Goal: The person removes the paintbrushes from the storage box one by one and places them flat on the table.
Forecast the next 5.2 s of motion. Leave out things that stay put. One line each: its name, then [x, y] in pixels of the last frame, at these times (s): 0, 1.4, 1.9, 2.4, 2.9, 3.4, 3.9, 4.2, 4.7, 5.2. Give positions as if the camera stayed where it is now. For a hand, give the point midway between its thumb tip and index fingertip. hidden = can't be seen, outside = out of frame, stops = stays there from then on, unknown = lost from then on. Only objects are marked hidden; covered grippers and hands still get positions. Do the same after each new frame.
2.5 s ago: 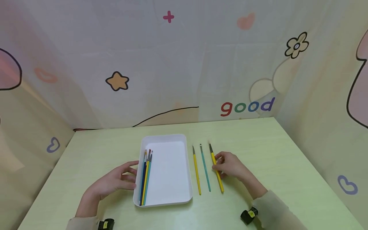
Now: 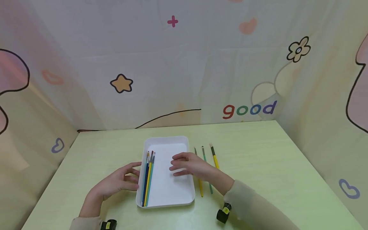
yellow paintbrush with red-brown bristles: [148, 179] [148, 179] [146, 178] [144, 178] [144, 178] [147, 177] [153, 175] [156, 172] [162, 170] [176, 167]
right hand: [175, 158] [155, 165] [151, 168] [149, 169] [148, 170] [150, 169] [156, 165] [158, 163] [164, 162] [177, 159]

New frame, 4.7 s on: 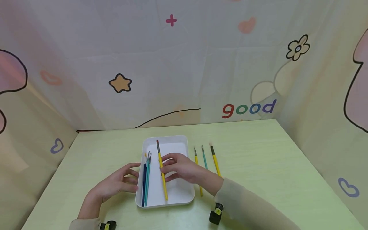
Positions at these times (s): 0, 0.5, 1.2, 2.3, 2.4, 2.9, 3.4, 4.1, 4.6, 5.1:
yellow paintbrush with red-brown bristles: [162, 170] [175, 167] [194, 164] [216, 163] [217, 163] [223, 162] [227, 165] stops
right hand: [164, 162] [176, 159] [194, 156] [214, 155] [215, 154] [220, 156] [223, 159] stops

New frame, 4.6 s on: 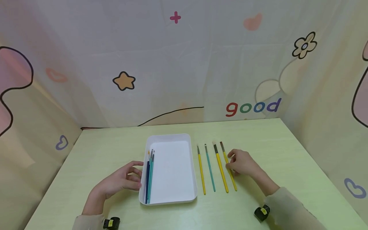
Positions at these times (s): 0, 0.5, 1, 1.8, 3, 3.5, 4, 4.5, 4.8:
right hand: [226, 159] [226, 158] [216, 151] [179, 157] [156, 165] [154, 167] stops

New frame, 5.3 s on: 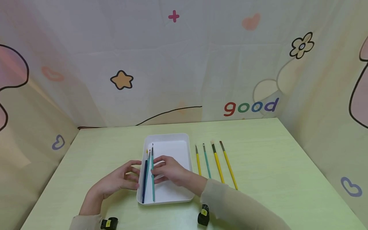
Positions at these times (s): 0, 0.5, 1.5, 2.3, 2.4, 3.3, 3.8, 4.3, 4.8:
teal paintbrush: [153, 172] [159, 171] [180, 167] [199, 163] [202, 161] [226, 158] [232, 160] [236, 161] [238, 162]
right hand: [156, 163] [162, 162] [180, 157] [199, 152] [201, 151] [223, 149] [228, 151] [232, 154] [234, 155]

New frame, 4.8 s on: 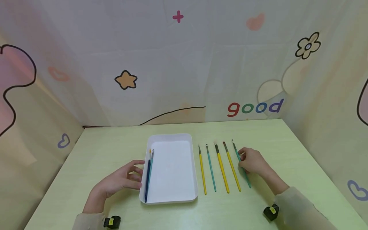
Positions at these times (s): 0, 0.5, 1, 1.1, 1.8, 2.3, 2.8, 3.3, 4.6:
right hand: [237, 156] [236, 155] [234, 156] [235, 156] [237, 156] [236, 157] [235, 154] [222, 149] [169, 161]

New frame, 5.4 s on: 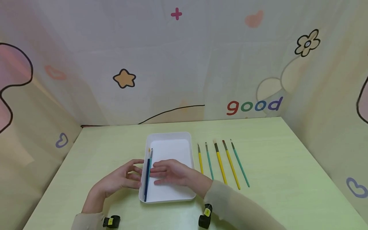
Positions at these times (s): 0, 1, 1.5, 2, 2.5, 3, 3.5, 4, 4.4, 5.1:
navy blue paintbrush: [147, 175] [147, 175] [149, 174] [154, 173] [161, 169] [170, 166] [182, 160] [195, 160] [205, 160] [225, 158]
right hand: [158, 162] [150, 169] [152, 168] [157, 166] [164, 162] [171, 159] [182, 154] [195, 153] [204, 153] [222, 150]

